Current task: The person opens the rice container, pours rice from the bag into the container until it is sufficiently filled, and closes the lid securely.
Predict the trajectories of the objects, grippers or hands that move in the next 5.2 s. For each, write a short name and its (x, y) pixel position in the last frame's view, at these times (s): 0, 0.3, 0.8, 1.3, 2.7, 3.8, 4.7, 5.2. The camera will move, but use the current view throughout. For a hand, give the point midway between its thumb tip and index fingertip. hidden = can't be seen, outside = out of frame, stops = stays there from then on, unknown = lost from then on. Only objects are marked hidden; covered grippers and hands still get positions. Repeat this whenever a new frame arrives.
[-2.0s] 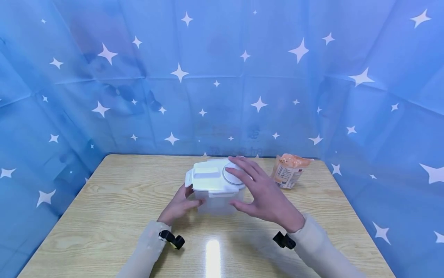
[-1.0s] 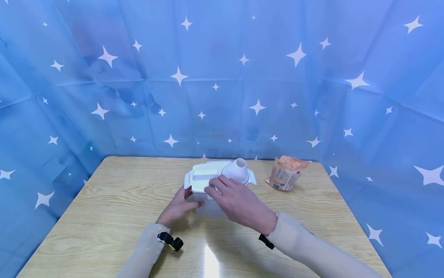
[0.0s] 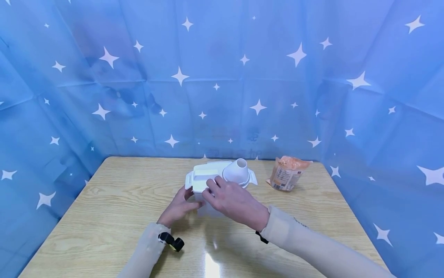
white container lid with spout: (219, 176) (219, 176) (219, 176) (219, 175) (219, 180) (219, 181) (232, 172) (247, 172)
right hand: (217, 194) (217, 194) (218, 195) (221, 198) (207, 181) (209, 172) (225, 160) (246, 159)

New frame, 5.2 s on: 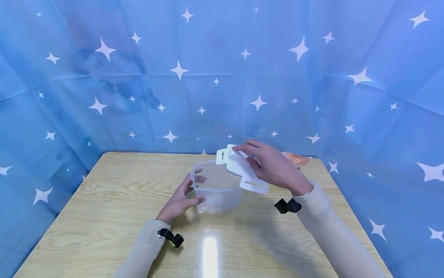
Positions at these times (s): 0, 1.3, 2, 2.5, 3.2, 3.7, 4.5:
white container lid with spout: (248, 168) (282, 185) (280, 200) (281, 207) stops
right hand: (247, 156) (281, 172) (276, 190) (276, 198) (275, 202) (271, 198) (292, 163)

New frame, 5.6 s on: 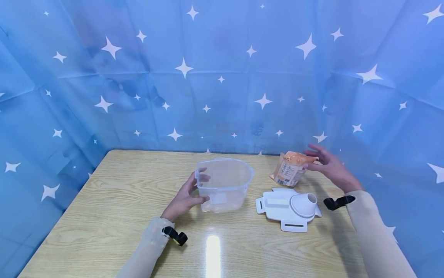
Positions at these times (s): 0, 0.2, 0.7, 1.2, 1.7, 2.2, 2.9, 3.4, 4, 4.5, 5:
orange and white rice bag: (291, 169) (291, 169) (291, 168) (292, 168) (291, 169) (292, 166) (296, 160) (294, 162) (292, 165) (287, 168) (282, 170)
left hand: (213, 184) (213, 184) (213, 184) (213, 183) (212, 183) (212, 184) (212, 183) (212, 183) (199, 169) (225, 171) (260, 177)
right hand: (312, 154) (308, 158) (298, 169) (297, 171) (296, 169) (297, 168) (301, 161) (299, 162) (296, 165) (292, 167) (288, 170)

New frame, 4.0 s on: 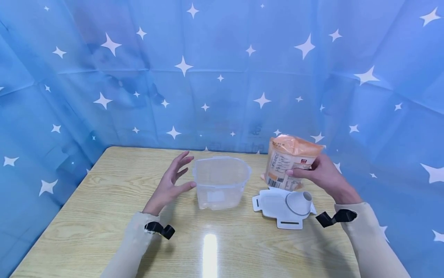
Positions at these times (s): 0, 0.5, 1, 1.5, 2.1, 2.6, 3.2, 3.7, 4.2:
orange and white rice bag: (289, 163) (284, 166) (279, 168) (276, 171) (274, 172) (270, 169) (269, 167) stops
left hand: (197, 167) (223, 169) (257, 175) (272, 180) (276, 183) (275, 180) (277, 180) stops
right hand: (294, 164) (289, 166) (285, 169) (283, 174) (282, 175) (285, 166) (284, 169) (285, 165) (284, 164)

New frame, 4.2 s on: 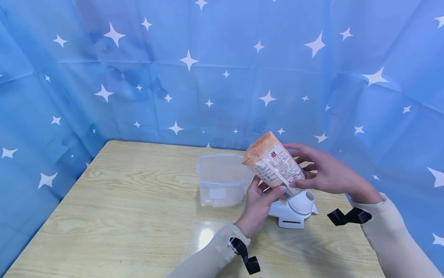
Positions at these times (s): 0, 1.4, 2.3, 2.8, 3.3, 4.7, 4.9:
left hand: (285, 177) (283, 175) (282, 174) (282, 175) (280, 174) stops

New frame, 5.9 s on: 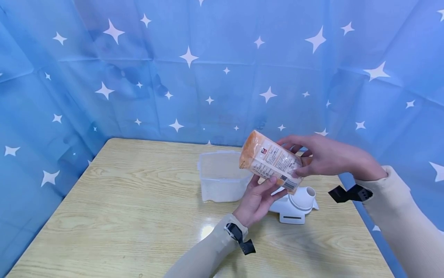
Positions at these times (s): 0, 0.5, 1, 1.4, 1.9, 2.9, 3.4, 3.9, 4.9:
right hand: (289, 162) (288, 160) (286, 158) (285, 159) (285, 159) (284, 158) stops

